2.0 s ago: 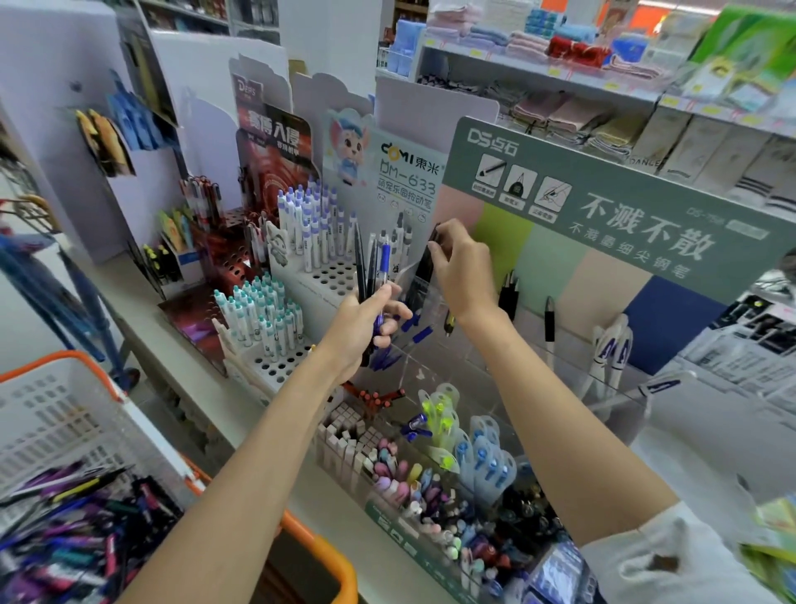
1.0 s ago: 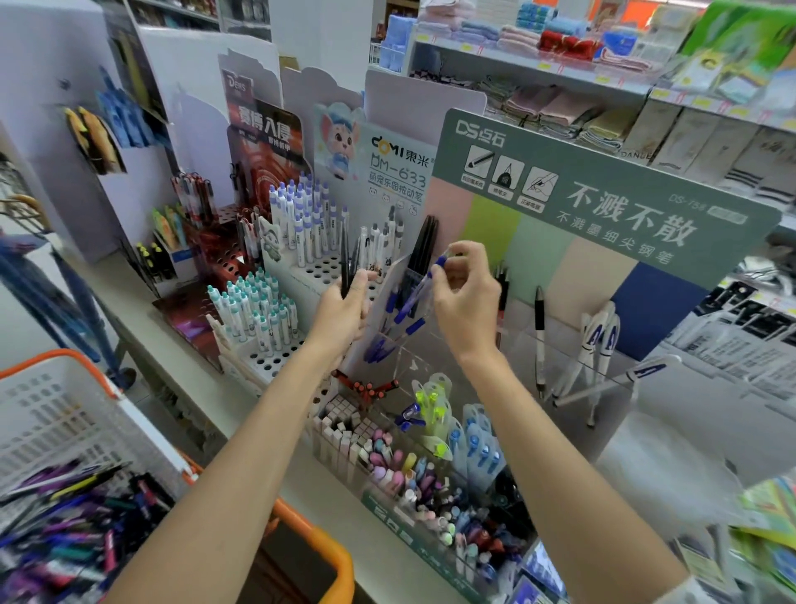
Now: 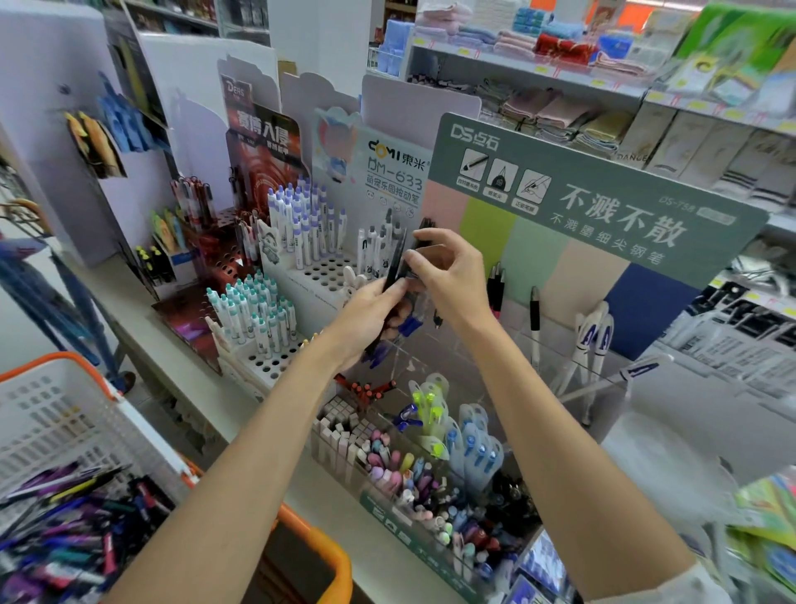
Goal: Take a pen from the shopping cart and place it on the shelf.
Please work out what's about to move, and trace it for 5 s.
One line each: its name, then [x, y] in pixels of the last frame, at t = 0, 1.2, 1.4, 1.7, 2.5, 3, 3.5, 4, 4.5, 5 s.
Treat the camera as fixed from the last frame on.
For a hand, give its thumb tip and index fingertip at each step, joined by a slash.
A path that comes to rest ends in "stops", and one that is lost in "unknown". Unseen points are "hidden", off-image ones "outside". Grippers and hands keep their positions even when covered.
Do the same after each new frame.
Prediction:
black pen: hidden [414, 255] [452, 225] [431, 249] hidden hidden hidden hidden hidden hidden
left hand: [403, 281]/[420, 291] [413, 276]/[430, 285] [371, 264]/[384, 246] [361, 275]/[378, 266] [265, 315]/[265, 321] [0, 534]/[14, 540] outside outside outside [34, 570]/[17, 585]
right hand: [410, 254]/[412, 237] [419, 233]/[423, 207] [479, 196]/[490, 173] [442, 230]/[446, 208] [326, 298]/[319, 276] [134, 484]/[126, 475] [166, 505]/[170, 514] stops

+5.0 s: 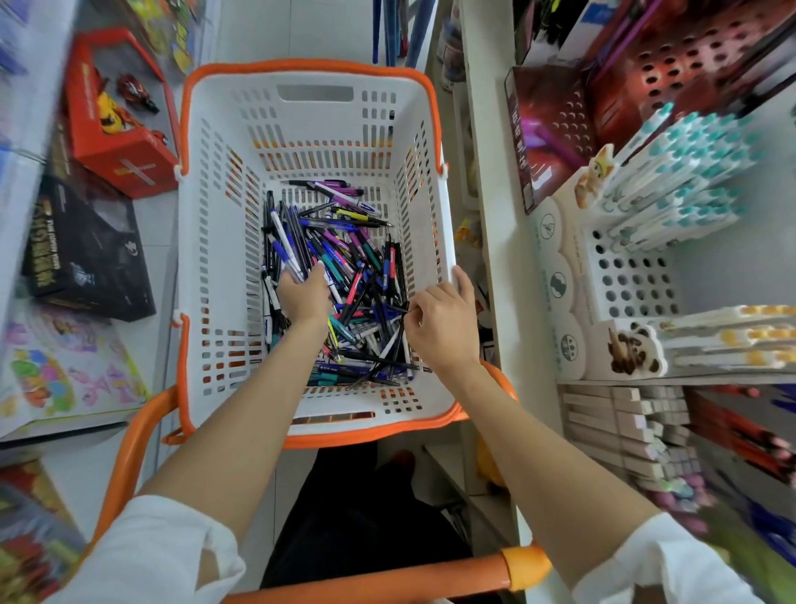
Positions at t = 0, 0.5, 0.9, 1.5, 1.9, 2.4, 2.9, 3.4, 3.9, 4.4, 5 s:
bunch of assorted pens: [294, 255] [303, 241] [286, 202] [291, 199] [283, 201] [285, 190] [244, 173] [303, 198] [336, 245] [281, 208] [447, 150]
white pen: [284, 239] [300, 219] [266, 175] [264, 175] [262, 175] [243, 165] [189, 133] [267, 156] [354, 189] [309, 192] [459, 112]
yellow and black pen: [328, 329] [307, 320] [325, 281] [328, 290] [331, 292] [339, 277] [351, 253] [339, 211] [344, 296] [319, 211] [544, 219]
teal and black pen: hidden hidden [335, 273] [368, 206] [344, 217] [323, 233] [289, 218] hidden hidden hidden [439, 149]
clear pen with blue grip: [286, 260] [293, 239] [276, 207] [284, 223] [277, 211] [266, 201] [219, 176] [286, 199] [318, 227] [269, 209] [428, 141]
left hand: [321, 270]/[307, 268] [324, 246]/[317, 250] [312, 198]/[314, 218] [316, 209]/[327, 218] [323, 196]/[330, 212] [323, 193]/[328, 212] [274, 168]/[276, 179] [336, 186]/[340, 188] [359, 262]/[362, 254] [308, 199]/[331, 197] [482, 163]/[485, 158]
right hand: [422, 307]/[421, 320] [421, 307]/[419, 318] [329, 281]/[325, 291] [391, 230]/[380, 259] [358, 240]/[361, 268] [401, 213]/[374, 211] [365, 254]/[349, 263] [347, 220]/[334, 200] [349, 154]/[354, 164] [358, 220]/[342, 213] [536, 162]/[478, 154]

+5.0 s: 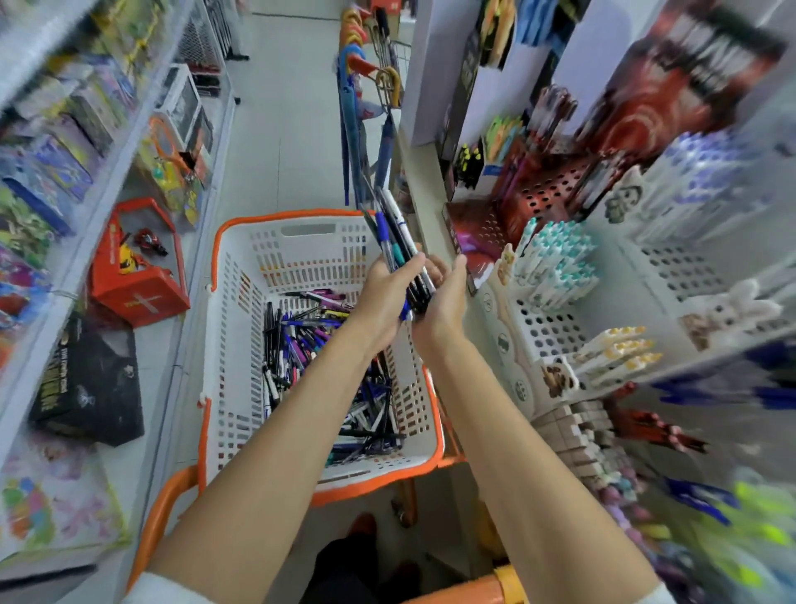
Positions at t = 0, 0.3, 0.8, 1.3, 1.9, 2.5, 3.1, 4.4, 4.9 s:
bunch of assorted pens: [400, 255] [558, 261] outside outside outside outside outside outside outside
white pen: [404, 234] [595, 246] outside outside hidden hidden hidden hidden hidden
yellow and black pen: [455, 291] [590, 278] outside hidden hidden hidden outside stops
teal and black pen: [396, 255] [553, 272] outside outside outside outside outside outside outside
clear pen with blue grip: [388, 252] [541, 258] outside outside outside outside outside outside outside
left hand: [422, 260]/[424, 258] [576, 284]/[580, 279] outside outside outside outside outside outside outside
right hand: [455, 257]/[421, 256] [612, 243]/[625, 211] outside outside outside outside outside outside outside

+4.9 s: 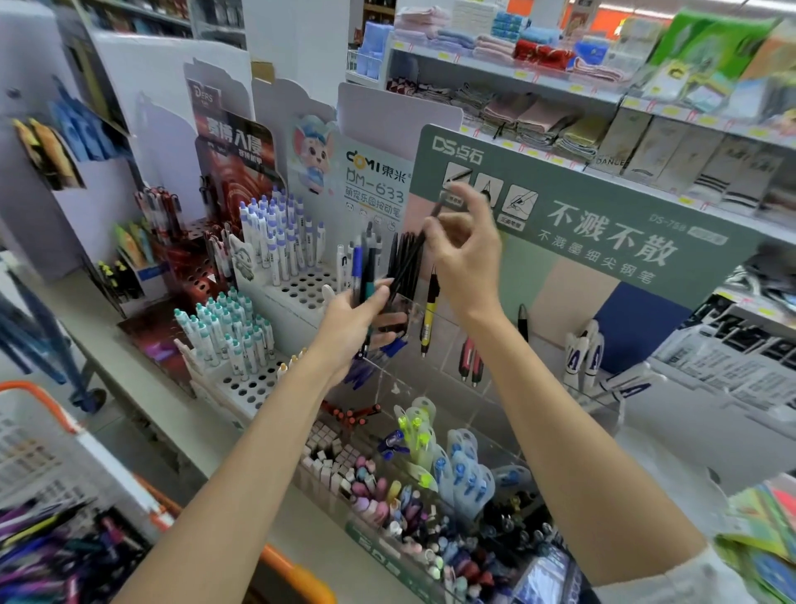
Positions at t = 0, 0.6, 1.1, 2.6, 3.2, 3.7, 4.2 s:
bunch of assorted pens: [366, 281] [358, 283] [387, 280] [357, 331] hidden hidden hidden
teal and black pen: [369, 286] hidden hidden [407, 362] stops
black pen: [419, 242] [402, 263] hidden hidden hidden hidden hidden
black pen: hidden hidden hidden [364, 314] [446, 263] [411, 266] hidden
clear pen with blue grip: [357, 279] [347, 280] [380, 275] [351, 323] [353, 306] [356, 313] [386, 304]
left hand: [384, 289]/[394, 282] [372, 281]/[394, 293] [398, 280]/[421, 291] [367, 343]/[396, 337] [369, 310]/[388, 307] [360, 328]/[374, 328] [395, 315]/[410, 313]
right hand: [431, 224]/[446, 193] [404, 264]/[410, 232] [411, 246]/[410, 226] [426, 293]/[433, 261] [484, 227]/[505, 204] [415, 260]/[416, 237] [390, 270]/[388, 251]

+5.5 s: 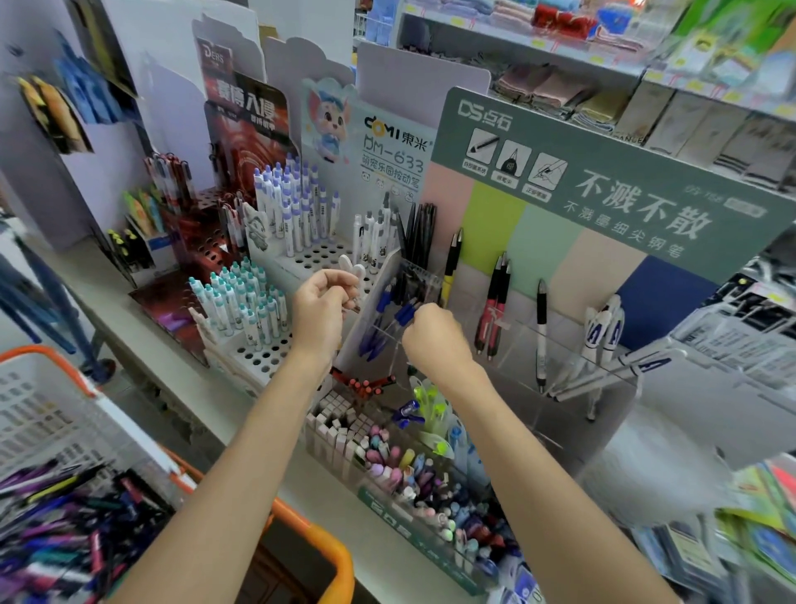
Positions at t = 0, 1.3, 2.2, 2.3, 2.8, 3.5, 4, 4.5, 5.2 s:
bunch of pink, white and black pens: hidden hidden hidden hidden [47, 583] outside outside outside outside
pink and black pen: hidden hidden hidden hidden hidden hidden [37, 556] [15, 595] outside
left hand: [339, 301]/[356, 288] [104, 436]/[110, 444] [40, 591]/outside [43, 583]/outside [74, 585]/outside outside outside outside outside
right hand: [420, 332]/[419, 342] [199, 414]/[195, 408] [187, 512]/[174, 512] [186, 511]/[175, 515] [184, 513]/[172, 520] [185, 511]/[174, 519] outside/[9, 433] outside outside

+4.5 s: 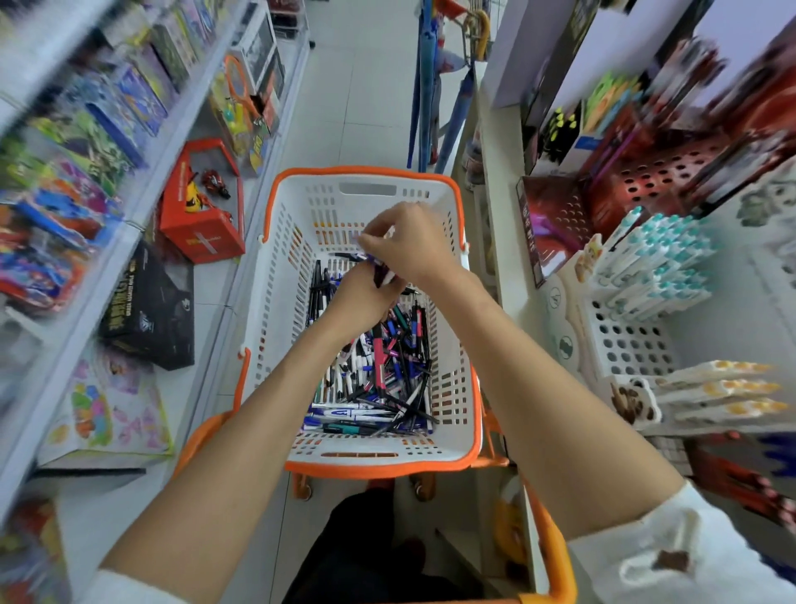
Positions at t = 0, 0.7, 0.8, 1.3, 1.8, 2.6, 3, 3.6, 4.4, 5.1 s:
bunch of pink, white and black pens: [379, 280] [334, 268] [338, 266] [362, 282] [350, 291] [365, 314] [366, 316] [351, 314] [353, 274] [363, 265]
pink and black pen: [378, 355] [371, 289] [378, 287] [400, 241] [406, 225] [399, 297] [408, 298] [391, 296] [386, 269] hidden
left hand: [397, 278]/[389, 302] [338, 241]/[339, 255] [340, 238]/[346, 249] [373, 253]/[376, 241] [363, 259]/[376, 251] [400, 300]/[418, 296] [389, 297]/[406, 298] [382, 303]/[389, 308] [368, 222]/[373, 243] [346, 224]/[357, 236]
right hand: [359, 232]/[361, 241] [373, 299]/[373, 306] [383, 301]/[381, 315] [423, 256]/[406, 268] [440, 226]/[439, 234] [384, 265]/[382, 263] [407, 264]/[408, 264] [398, 252]/[396, 251] [399, 303]/[404, 310] [409, 247]/[374, 255]

